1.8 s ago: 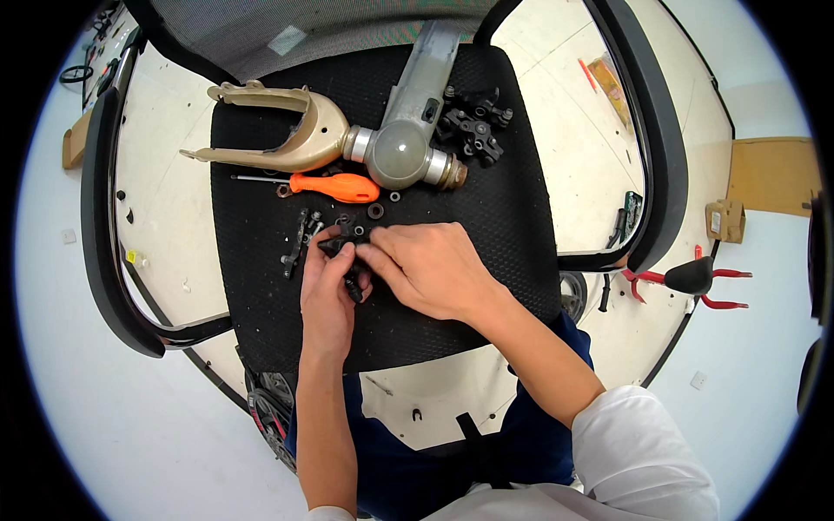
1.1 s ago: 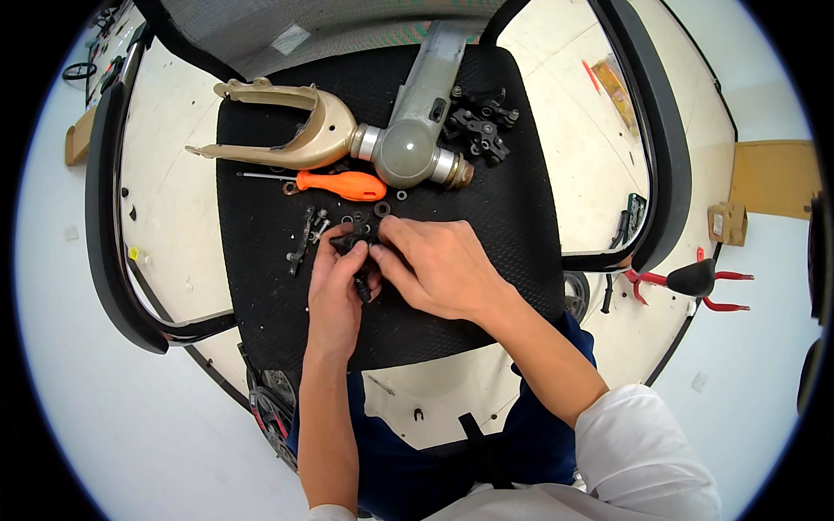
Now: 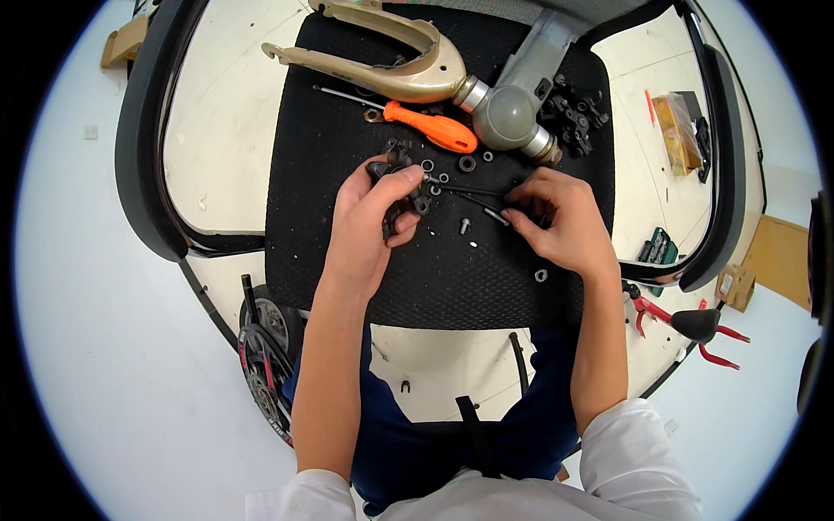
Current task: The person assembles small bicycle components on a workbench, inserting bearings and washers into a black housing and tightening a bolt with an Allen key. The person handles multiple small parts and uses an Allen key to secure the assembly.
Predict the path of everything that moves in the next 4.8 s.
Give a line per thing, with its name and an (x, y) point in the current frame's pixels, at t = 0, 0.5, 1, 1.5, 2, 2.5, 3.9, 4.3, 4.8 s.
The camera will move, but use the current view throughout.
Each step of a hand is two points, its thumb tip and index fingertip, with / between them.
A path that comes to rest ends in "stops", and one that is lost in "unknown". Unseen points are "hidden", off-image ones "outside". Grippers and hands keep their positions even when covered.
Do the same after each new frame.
black brake caliper housing: (401, 191) (416, 200) (415, 184) (410, 184) (403, 178) (407, 180) (429, 187) (434, 192) (414, 184)
black Allen key: (495, 208) (478, 202) (495, 203) (491, 207) (479, 206) (479, 201) (479, 206) (467, 204) (501, 210)
left hand: (404, 155)/(412, 176) (420, 173)/(431, 176) (428, 165)/(419, 169) (437, 181)/(409, 164) (425, 167)/(408, 160) (428, 172)/(412, 164) (434, 195)/(420, 167) (455, 204)/(424, 167) (440, 183)/(422, 177)
right hand: (513, 216)/(518, 203) (491, 193)/(494, 181) (507, 214)/(512, 203) (502, 217)/(507, 212) (499, 201)/(502, 184) (480, 208)/(483, 193) (473, 212)/(475, 193) (475, 218)/(477, 203) (514, 238)/(508, 189)

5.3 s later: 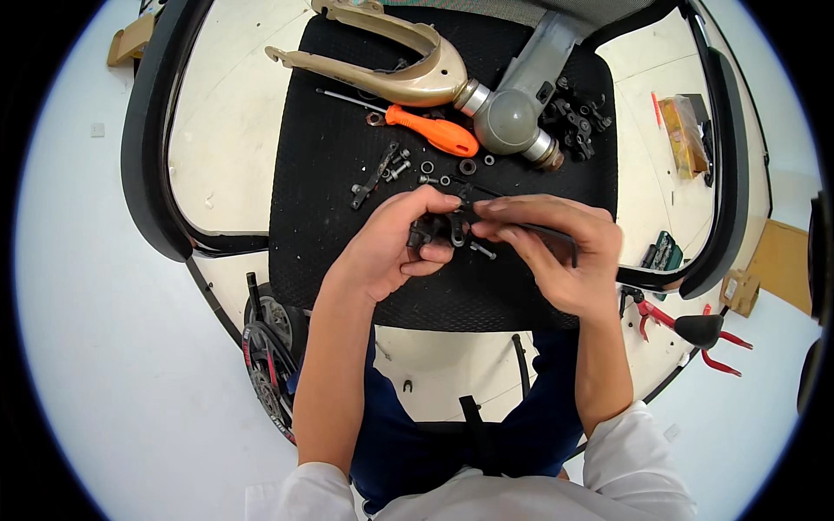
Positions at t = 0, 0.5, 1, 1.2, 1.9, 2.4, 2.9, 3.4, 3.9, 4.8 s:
black brake caliper housing: (440, 228) (466, 189) (472, 183) (474, 183) (460, 182) (466, 202) (464, 212) (457, 221) (449, 235) (467, 216)
black Allen key: (532, 228) (556, 183) (559, 175) (560, 176) (557, 172) (520, 181) (507, 191) (495, 211) (486, 226) (530, 221)
left hand: (447, 199)/(447, 219) (457, 179)/(480, 177) (470, 181)/(475, 167) (475, 183)/(472, 161) (456, 172)/(462, 162) (458, 177)/(474, 207) (456, 181)/(469, 225) (443, 191)/(463, 224) (430, 211)/(451, 246) (450, 181)/(475, 206)
right hand: (507, 234)/(494, 213) (523, 178)/(520, 169) (526, 173)/(523, 170) (531, 171)/(526, 170) (544, 174)/(534, 166) (521, 190)/(518, 192) (505, 203)/(505, 193) (500, 219)/(500, 203) (493, 234)/(490, 216) (495, 223)/(497, 198)

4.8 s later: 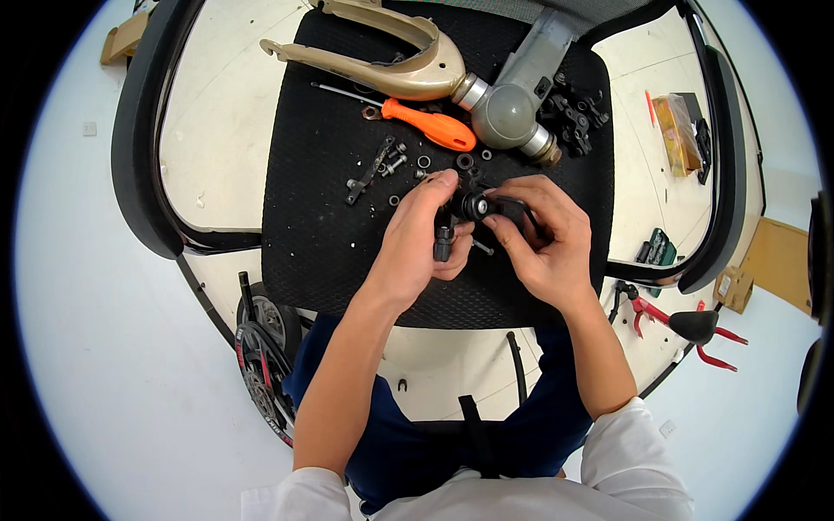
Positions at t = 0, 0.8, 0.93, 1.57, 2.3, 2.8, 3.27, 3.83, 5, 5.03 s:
black brake caliper housing: (464, 211) (461, 219) (459, 214) (466, 211) (464, 238) (455, 197) (466, 202) (472, 204) (457, 225) (457, 223)
black Allen key: (528, 215) (505, 218) (525, 209) (517, 205) (499, 233) (491, 198) (518, 243) (518, 247) (525, 210) (530, 197)
left hand: (446, 175)/(471, 201) (451, 183)/(464, 218) (446, 181)/(464, 213) (452, 173)/(471, 200) (458, 200)/(465, 227) (470, 207)/(449, 173) (482, 210)/(463, 184) (489, 213)/(471, 187) (475, 200)/(472, 216) (475, 200)/(471, 216)
right hand: (492, 218)/(494, 193) (493, 225)/(493, 199) (493, 220)/(497, 195) (522, 214)/(516, 225) (496, 242)/(506, 238) (498, 195)/(507, 235) (514, 208)/(499, 248) (511, 209)/(505, 252) (502, 221)/(500, 225) (505, 215)/(499, 224)

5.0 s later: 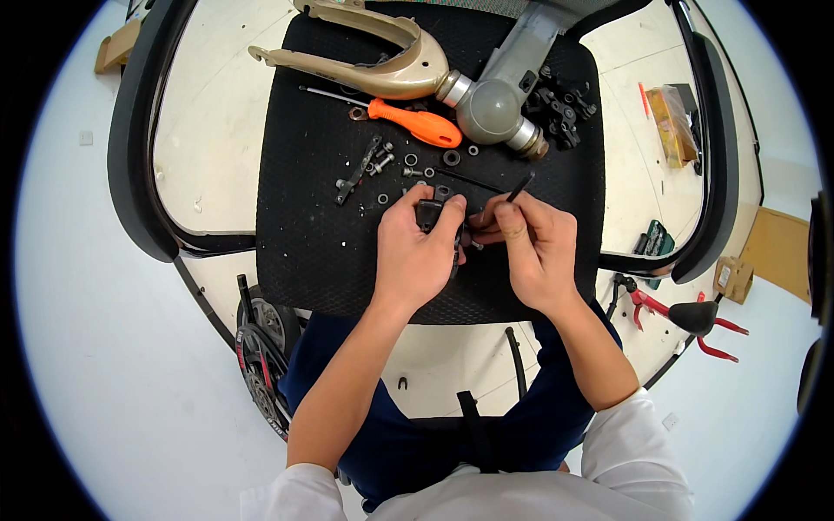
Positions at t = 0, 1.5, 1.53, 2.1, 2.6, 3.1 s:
black brake caliper housing: (446, 220) (435, 191) (434, 191) (428, 195) (439, 203) (447, 201)
black Allen key: (516, 191) (484, 194) (483, 194) (482, 210) (482, 207) (489, 170)
left hand: (462, 197)/(459, 212) (415, 158)/(429, 202) (416, 158)/(430, 199) (401, 146)/(433, 178) (402, 151)/(437, 177) (411, 160)/(436, 181)
right hand: (491, 210)/(487, 219) (457, 199)/(462, 177) (456, 200)/(462, 178) (455, 211)/(458, 188) (455, 223)/(461, 213) (467, 198)/(465, 190)

